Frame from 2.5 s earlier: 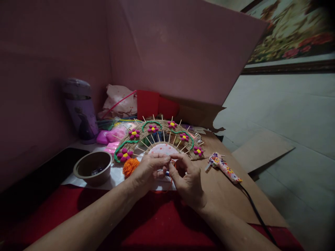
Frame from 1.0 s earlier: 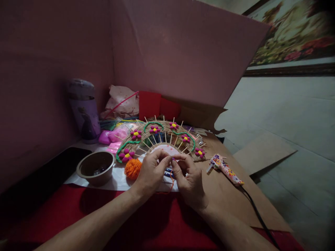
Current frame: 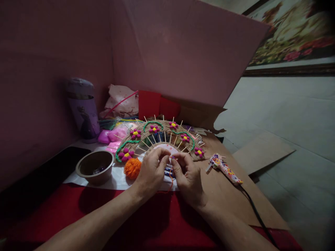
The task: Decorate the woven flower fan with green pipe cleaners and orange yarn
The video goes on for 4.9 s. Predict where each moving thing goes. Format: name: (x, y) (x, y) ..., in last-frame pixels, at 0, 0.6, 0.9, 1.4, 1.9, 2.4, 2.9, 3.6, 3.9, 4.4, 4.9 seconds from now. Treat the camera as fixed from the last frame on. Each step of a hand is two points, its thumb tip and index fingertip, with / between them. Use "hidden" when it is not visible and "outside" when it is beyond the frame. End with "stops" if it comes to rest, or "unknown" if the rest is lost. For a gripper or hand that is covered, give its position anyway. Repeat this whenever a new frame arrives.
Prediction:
left hand: (170, 155)/(172, 156) (169, 156)/(168, 162) (169, 157)/(169, 163) (173, 156)/(171, 162) (172, 155)/(170, 159) (170, 155)/(168, 159) (170, 156)/(169, 159) (171, 158)/(170, 161) (171, 157)/(169, 161) (172, 156)/(171, 162) (169, 155)/(167, 158)

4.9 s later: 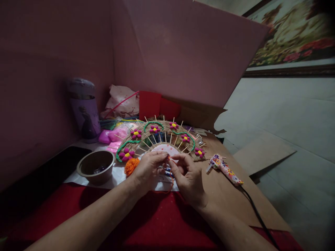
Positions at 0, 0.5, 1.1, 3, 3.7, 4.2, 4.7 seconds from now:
orange yarn strand: (172, 181) (172, 182) (173, 182) (172, 183) (172, 183) (178, 205) (171, 215)
left hand: (170, 155)/(168, 158) (168, 156)/(166, 154) (164, 153)/(164, 152) (168, 150)/(163, 158) (172, 155)/(166, 162) (157, 151)/(154, 149) (166, 149)/(164, 152)
right hand: (171, 163)/(172, 160) (169, 163)/(169, 161) (175, 159)/(174, 161) (172, 162)/(170, 164) (170, 163)/(169, 164) (184, 189)/(181, 196) (186, 208)/(188, 217)

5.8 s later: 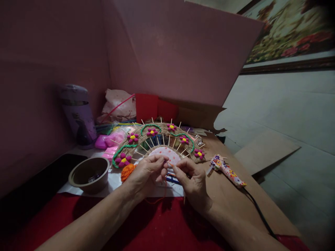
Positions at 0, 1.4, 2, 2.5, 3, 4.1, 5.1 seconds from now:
orange yarn strand: (165, 190) (165, 191) (165, 189) (170, 200) (154, 217) (167, 200) (167, 200)
left hand: (168, 159)/(168, 159) (168, 156)/(160, 172) (163, 153)/(158, 157) (165, 155)/(161, 156) (161, 157)/(161, 154) (168, 158)/(167, 162) (168, 159)/(168, 163)
right hand: (174, 167)/(176, 174) (167, 170)/(166, 171) (173, 167)/(173, 171) (181, 190)/(180, 195) (166, 189)/(168, 198) (169, 168)/(171, 176) (169, 167)/(171, 175)

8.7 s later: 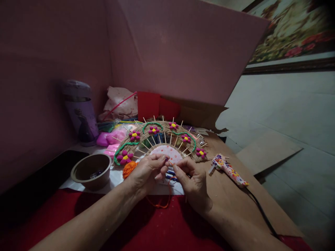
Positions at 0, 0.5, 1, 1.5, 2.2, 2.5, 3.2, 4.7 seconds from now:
left hand: (170, 158)/(169, 159) (170, 158)/(169, 159) (170, 158)/(168, 160) (169, 157)/(167, 158) (187, 191)/(198, 200) unknown
right hand: (173, 166)/(175, 172) (173, 166)/(176, 173) (172, 166)/(175, 173) (173, 166)/(175, 172) (178, 159)/(180, 164) (178, 159)/(180, 165) (177, 160)/(177, 164) (171, 165)/(171, 166)

